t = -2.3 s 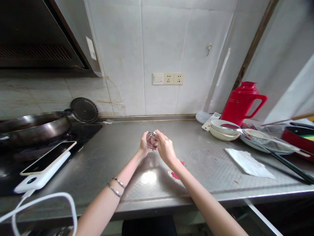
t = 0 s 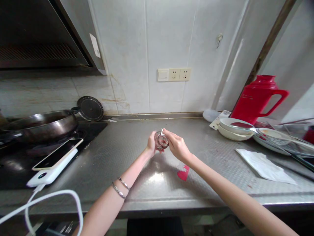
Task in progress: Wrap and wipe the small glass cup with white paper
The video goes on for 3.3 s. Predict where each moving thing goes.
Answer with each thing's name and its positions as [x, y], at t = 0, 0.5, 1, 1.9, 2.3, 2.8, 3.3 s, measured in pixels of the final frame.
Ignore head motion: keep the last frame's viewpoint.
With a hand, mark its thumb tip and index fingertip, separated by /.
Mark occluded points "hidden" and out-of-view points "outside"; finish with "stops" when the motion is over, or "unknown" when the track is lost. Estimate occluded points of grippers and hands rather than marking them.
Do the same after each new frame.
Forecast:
small folded white paper: [163, 132] [155, 139] [169, 139] [167, 131] [167, 134] [156, 142] [158, 137]
left hand: [156, 132]/[166, 139] [153, 132]/[160, 137] [157, 133]/[165, 136] [160, 133]/[169, 136] [159, 134]/[165, 135] unknown
right hand: [168, 139]/[161, 132] [160, 149]/[152, 146] [177, 149]/[167, 146] [171, 134]/[166, 131] [173, 145]/[167, 136] [162, 155]/[154, 151] [165, 144]/[157, 142]

